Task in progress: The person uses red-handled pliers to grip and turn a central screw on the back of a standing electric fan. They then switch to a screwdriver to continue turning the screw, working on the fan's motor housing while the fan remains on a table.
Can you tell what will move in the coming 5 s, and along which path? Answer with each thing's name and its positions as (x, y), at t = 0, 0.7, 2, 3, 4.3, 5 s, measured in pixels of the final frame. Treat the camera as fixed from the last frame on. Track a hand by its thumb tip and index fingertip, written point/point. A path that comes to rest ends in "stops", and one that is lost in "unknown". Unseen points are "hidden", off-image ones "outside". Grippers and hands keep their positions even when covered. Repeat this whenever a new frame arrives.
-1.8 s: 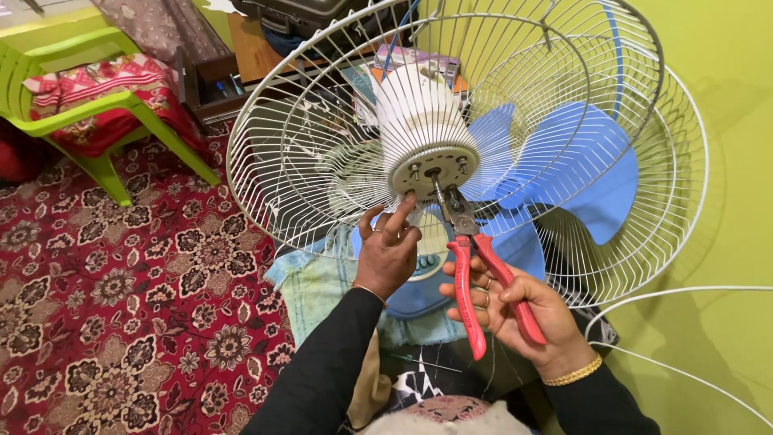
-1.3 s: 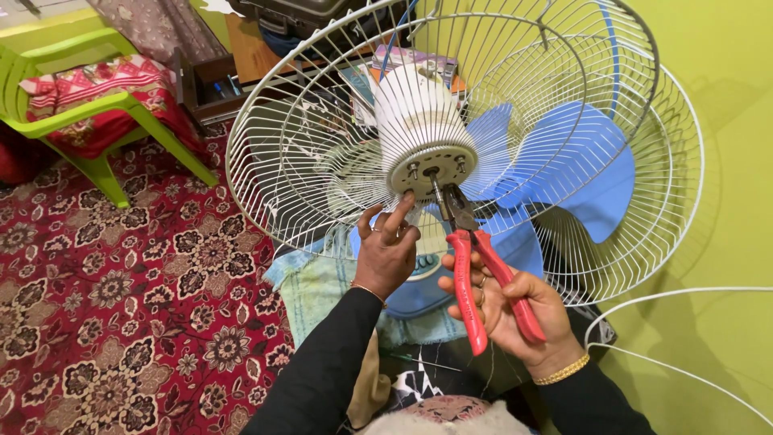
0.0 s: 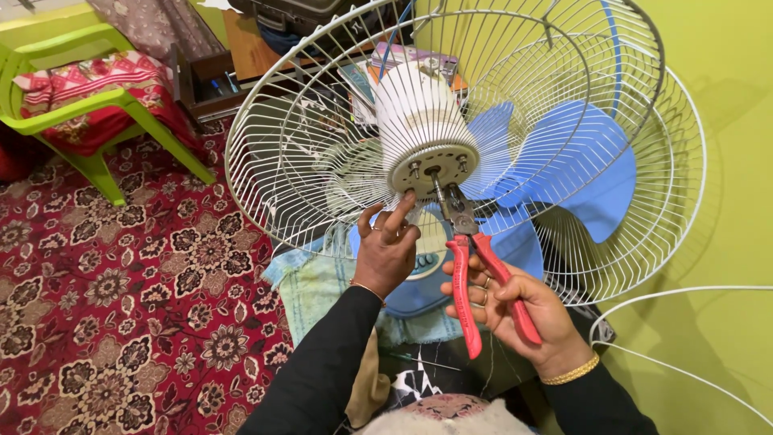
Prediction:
right hand: (503, 292)/(465, 262) (497, 300)/(463, 269) (505, 294)/(488, 265) (505, 291)/(463, 259) stops

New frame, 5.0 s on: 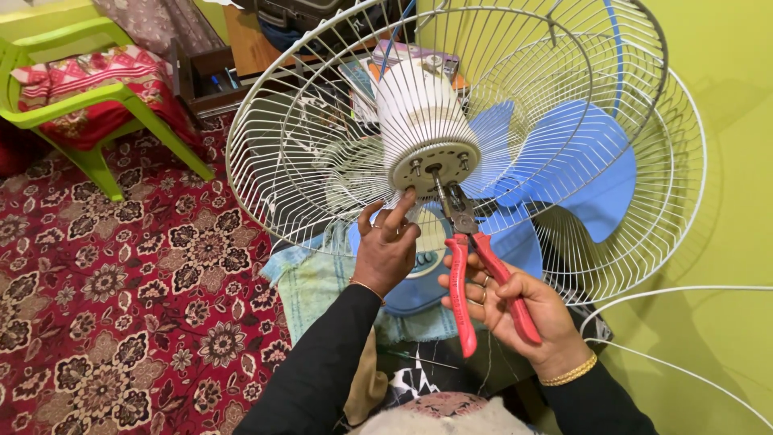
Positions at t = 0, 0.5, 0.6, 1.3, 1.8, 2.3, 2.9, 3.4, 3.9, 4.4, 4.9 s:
red-handled pliers: (471, 254) (475, 254) (476, 253) (481, 255) (477, 255) (479, 253) (479, 251) (486, 246) (462, 309) (438, 330) (442, 322)
right hand: (502, 291)/(465, 259) (507, 291)/(470, 260) (508, 291)/(469, 259) (498, 289)/(479, 250) (512, 290)/(470, 259) (507, 289)/(468, 257) (512, 288)/(470, 256) (511, 287)/(498, 254) (489, 343)/(464, 319) (459, 349)/(443, 323) (455, 269)/(448, 271)

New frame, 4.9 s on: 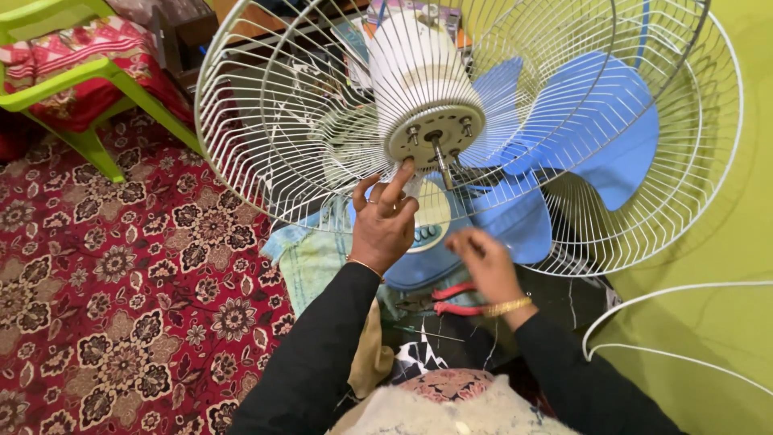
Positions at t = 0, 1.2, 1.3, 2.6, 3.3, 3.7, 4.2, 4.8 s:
left hand: (405, 204)/(408, 213) (406, 217)/(417, 187) (406, 213)/(420, 175) (416, 216)/(417, 208) (410, 218)/(416, 209) (401, 208)/(409, 163) (401, 206)/(414, 158) (406, 209)/(413, 158)
right hand: (457, 242)/(449, 244) (472, 152)/(459, 158) (475, 152)/(462, 156) (484, 150)/(470, 151) (480, 150)/(465, 153) (469, 154)/(462, 160) (480, 145)/(458, 155) (477, 147)/(460, 154)

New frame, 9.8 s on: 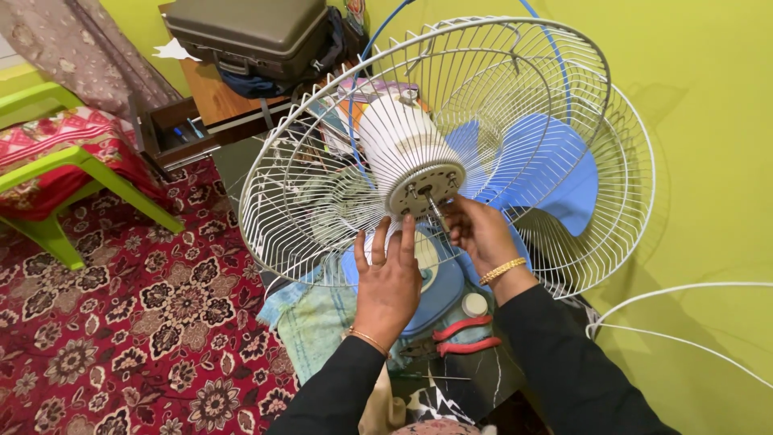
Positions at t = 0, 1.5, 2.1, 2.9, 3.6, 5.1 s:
right hand: (459, 199)/(448, 208) (459, 202)/(442, 209) (460, 202)/(442, 209) (455, 203)/(443, 212) (461, 202)/(445, 209) (448, 206)/(438, 225)

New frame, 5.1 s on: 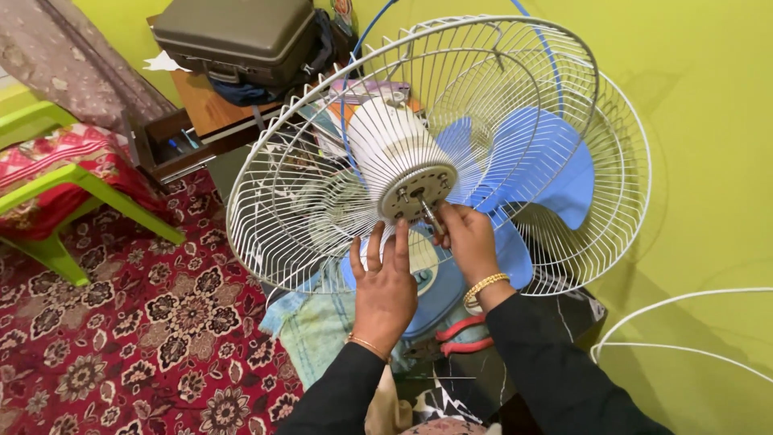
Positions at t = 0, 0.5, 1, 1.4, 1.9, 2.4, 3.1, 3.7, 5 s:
right hand: (444, 204)/(435, 224) (434, 209)/(442, 215) (437, 204)/(437, 217) (436, 210)/(447, 212) stops

